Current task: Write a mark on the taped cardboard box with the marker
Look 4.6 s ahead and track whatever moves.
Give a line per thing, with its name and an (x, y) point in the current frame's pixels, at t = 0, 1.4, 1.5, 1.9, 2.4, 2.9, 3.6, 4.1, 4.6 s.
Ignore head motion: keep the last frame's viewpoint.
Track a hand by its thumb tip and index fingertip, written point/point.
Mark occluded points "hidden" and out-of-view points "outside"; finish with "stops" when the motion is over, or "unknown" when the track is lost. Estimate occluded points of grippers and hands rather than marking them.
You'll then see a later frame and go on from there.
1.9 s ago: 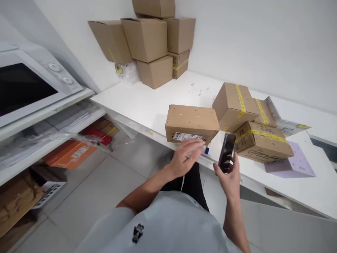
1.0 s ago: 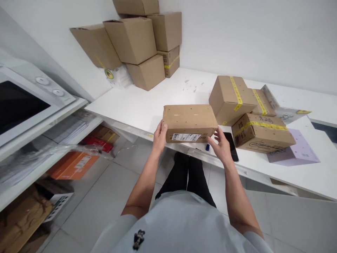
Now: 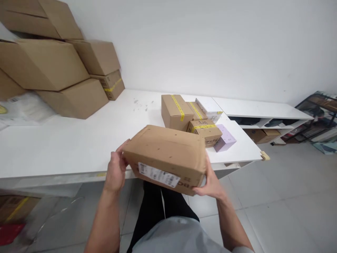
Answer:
cardboard box with white shipping label: (166, 158) (202, 101) stops
plain cardboard box with yellow tape: (176, 112) (174, 113) (173, 113) (131, 133) (127, 141) (128, 144) (133, 144) (130, 147) (131, 146)
left hand: (111, 147)/(128, 141) (133, 170)/(140, 166) (126, 172)/(134, 169) (96, 169)/(92, 162) (88, 149)/(87, 145) (97, 167)/(82, 161) (108, 170)/(98, 157) (96, 166)/(83, 157) (97, 165)/(99, 153)
right hand: (192, 189)/(202, 149) (164, 116)/(177, 109) (162, 118)/(175, 109) (153, 139)/(143, 123) (151, 136)/(150, 128) (156, 146)/(155, 139) (157, 149)/(159, 136) (158, 145)/(161, 137) (150, 143)/(153, 140)

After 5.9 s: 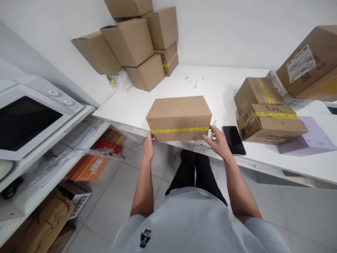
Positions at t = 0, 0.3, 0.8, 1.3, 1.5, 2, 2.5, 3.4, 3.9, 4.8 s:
white marker with blue cap: (214, 131) (214, 131) (214, 131) (214, 131) (214, 131) (215, 133) (215, 127) (213, 98) (214, 94) (213, 94)
left hand: (148, 132)/(154, 127) (152, 122)/(148, 114) (159, 122)/(159, 118) (160, 124)/(158, 117) (160, 126)/(152, 115) (169, 131)/(164, 121) (179, 128)/(176, 120) (197, 127)/(198, 117) stops
right hand: (202, 134)/(205, 125) (207, 122)/(214, 108) (201, 124)/(205, 116) (208, 123)/(207, 113) (223, 123)/(222, 115) (215, 134)/(211, 133) unknown

